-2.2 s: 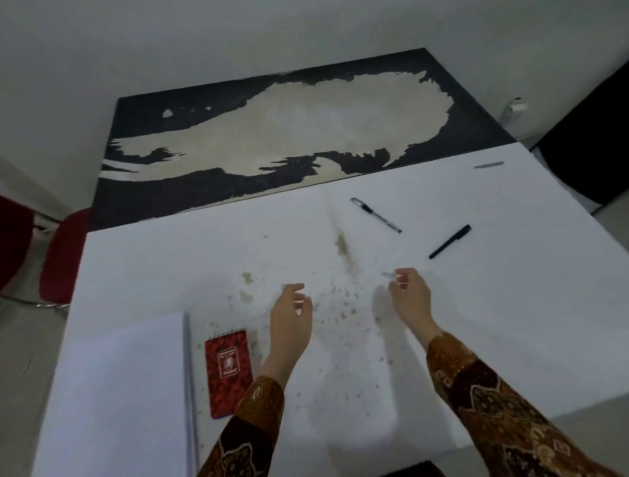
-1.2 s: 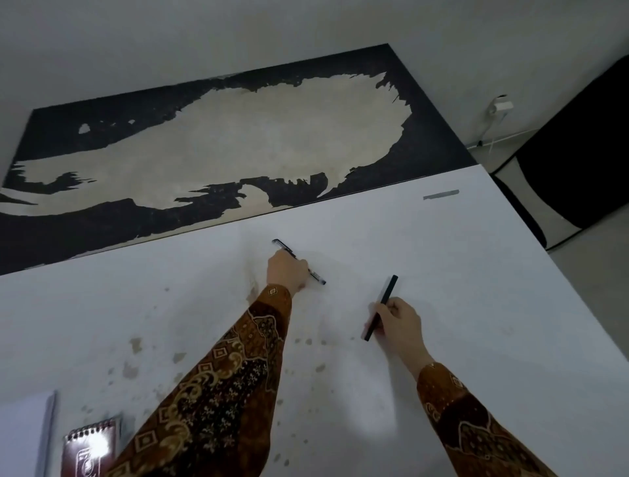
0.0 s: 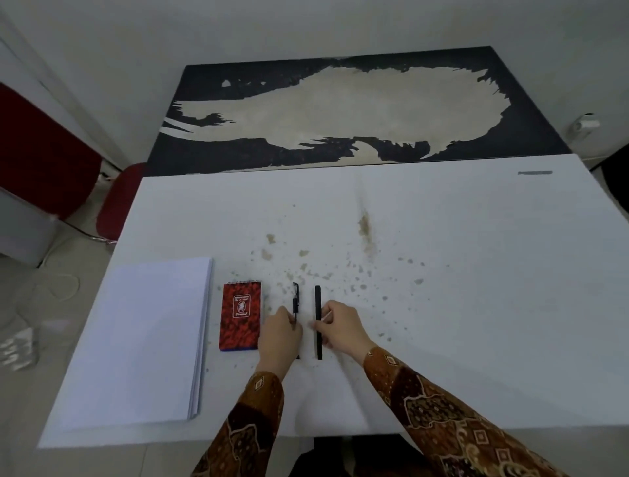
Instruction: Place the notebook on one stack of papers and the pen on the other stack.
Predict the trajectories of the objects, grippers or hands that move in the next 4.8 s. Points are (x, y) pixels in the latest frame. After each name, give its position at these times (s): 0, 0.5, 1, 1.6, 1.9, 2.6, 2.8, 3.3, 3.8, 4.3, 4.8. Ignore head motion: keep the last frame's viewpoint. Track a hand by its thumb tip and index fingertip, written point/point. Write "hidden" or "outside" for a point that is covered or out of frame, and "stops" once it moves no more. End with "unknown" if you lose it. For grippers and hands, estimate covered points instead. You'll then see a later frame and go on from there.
black pen: (318, 323) (303, 317) stops
stack of white paper: (143, 339) (143, 339) (143, 339) (183, 328) (188, 326) stops
left hand: (296, 321)/(293, 323) (293, 321)/(289, 323) (251, 329)/(254, 327) (107, 360)/(83, 347) (106, 357)/(89, 343) (92, 361)/(84, 352) (88, 361)/(83, 349) (87, 367)/(79, 350) (116, 372)/(84, 349) stops
right hand: (311, 322)/(324, 322) (298, 316)/(308, 314) (278, 324)/(274, 325) (170, 376)/(192, 345) (176, 370)/(193, 345) (200, 367)/(203, 353) (200, 364)/(202, 352) (188, 365)/(196, 361) (181, 365)/(199, 341) (179, 356)/(197, 339) (168, 362)/(182, 349)

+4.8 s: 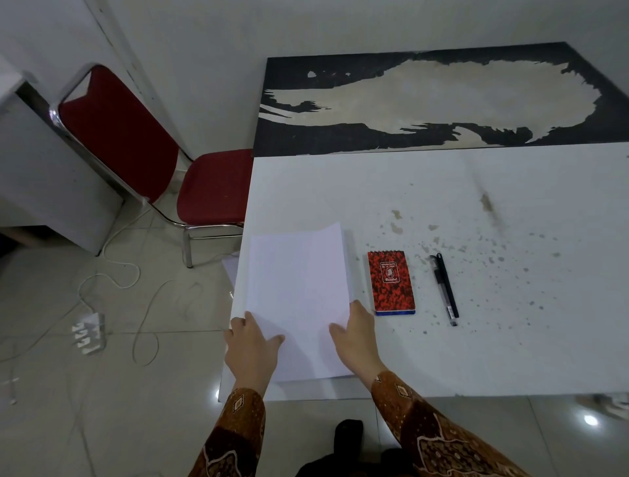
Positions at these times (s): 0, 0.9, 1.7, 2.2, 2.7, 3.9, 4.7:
stack of white paper: (299, 302) (299, 302) (302, 237) (293, 264) (289, 264) stops
left hand: (282, 330)/(245, 311) (281, 330)/(245, 311) (255, 255)/(254, 250) (233, 243)/(223, 222) (239, 252)/(231, 234) (193, 205)/(201, 235) (246, 267)/(239, 257)
right hand: (332, 324)/(340, 313) (336, 310)/(333, 306) (345, 274)/(339, 250) (350, 254)/(353, 227) (352, 232)/(366, 182) (345, 263)/(341, 264) (340, 281)/(340, 262)

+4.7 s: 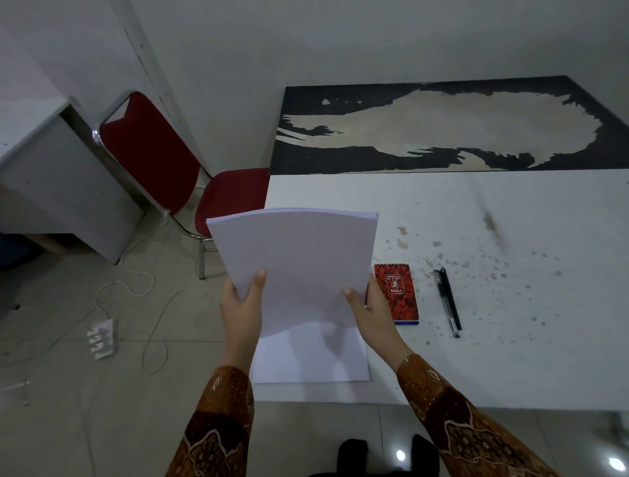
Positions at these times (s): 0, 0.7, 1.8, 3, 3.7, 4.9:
red spiral notebook: (396, 293) (396, 293) (447, 287) (416, 281) (402, 195) (438, 150)
stack of white paper: (300, 270) (339, 272) (529, 351) (453, 333) (428, 246) (454, 183)
left hand: (262, 269)/(256, 261) (298, 271)/(294, 262) (405, 298)/(408, 287) (389, 279)/(374, 264) (376, 204)/(376, 204) (416, 174)/(408, 173)
right hand: (346, 287)/(347, 269) (379, 288)/(389, 268) (568, 358)/(555, 346) (476, 327)/(461, 316) (454, 251)/(448, 240) (475, 192)/(483, 186)

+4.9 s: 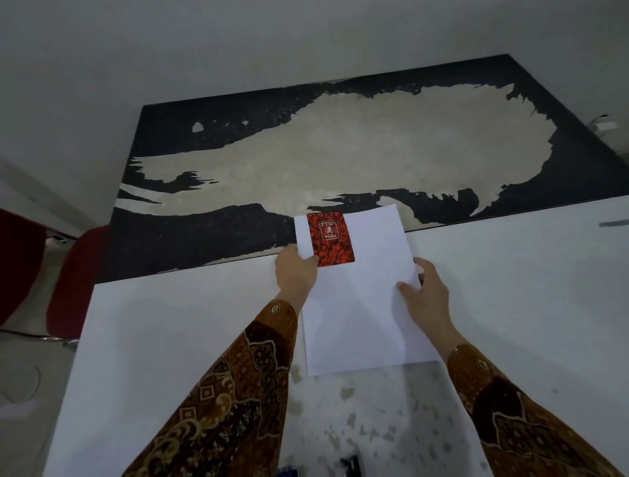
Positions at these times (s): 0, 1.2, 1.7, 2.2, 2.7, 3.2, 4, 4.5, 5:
blue spiral notebook: (287, 472) (287, 472) (287, 472) (287, 472) (287, 472) (287, 472) outside outside outside
stack of white paper: (362, 290) (364, 268) stops
left hand: (316, 255)/(306, 249) outside outside outside outside outside outside outside outside
right hand: (400, 280)/(411, 264) outside outside outside outside outside outside outside outside

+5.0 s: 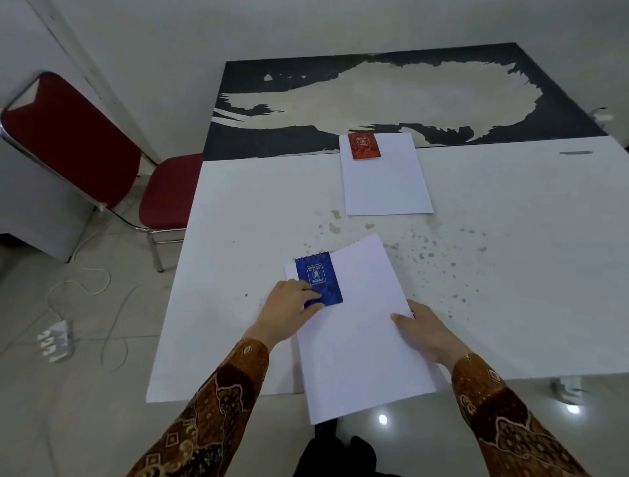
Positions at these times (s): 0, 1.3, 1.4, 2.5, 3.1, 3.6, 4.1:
blue spiral notebook: (318, 279) (385, 166) (409, 156) (451, 136) (445, 139) stops
stack of white paper: (361, 326) (403, 237) (426, 223) (467, 174) (471, 168) stops
left hand: (321, 300)/(320, 293) (364, 180)/(369, 178) (387, 169)/(390, 168) (434, 150)/(420, 141) (408, 175)/(407, 171) (368, 267)/(359, 270) (367, 278)/(365, 279)
right hand: (393, 313)/(383, 305) (443, 231)/(435, 219) (467, 217)/(457, 207) (502, 165)/(502, 165) (459, 198)/(455, 187) (384, 268)/(384, 270) (376, 273)/(378, 277)

